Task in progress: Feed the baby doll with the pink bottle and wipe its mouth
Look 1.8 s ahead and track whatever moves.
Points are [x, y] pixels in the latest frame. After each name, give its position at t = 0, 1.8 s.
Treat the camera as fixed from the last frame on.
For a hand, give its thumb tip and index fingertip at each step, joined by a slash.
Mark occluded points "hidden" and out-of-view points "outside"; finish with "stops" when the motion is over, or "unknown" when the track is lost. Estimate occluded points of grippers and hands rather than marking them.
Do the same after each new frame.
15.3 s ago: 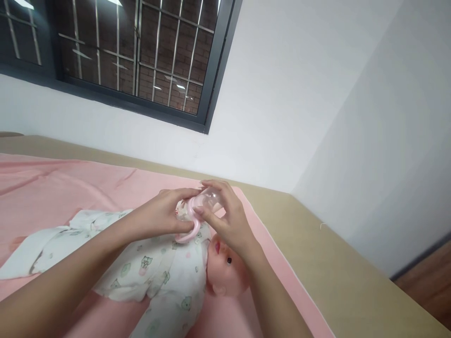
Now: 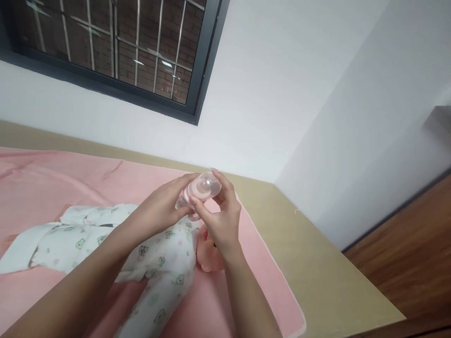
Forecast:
pink baby bottle: [193, 195] [129, 189]
clear bottle cap: [207, 185] [227, 211]
left hand: [196, 204]/[205, 180] [128, 194]/[118, 176]
right hand: [195, 200]/[211, 171] [224, 215]/[232, 203]

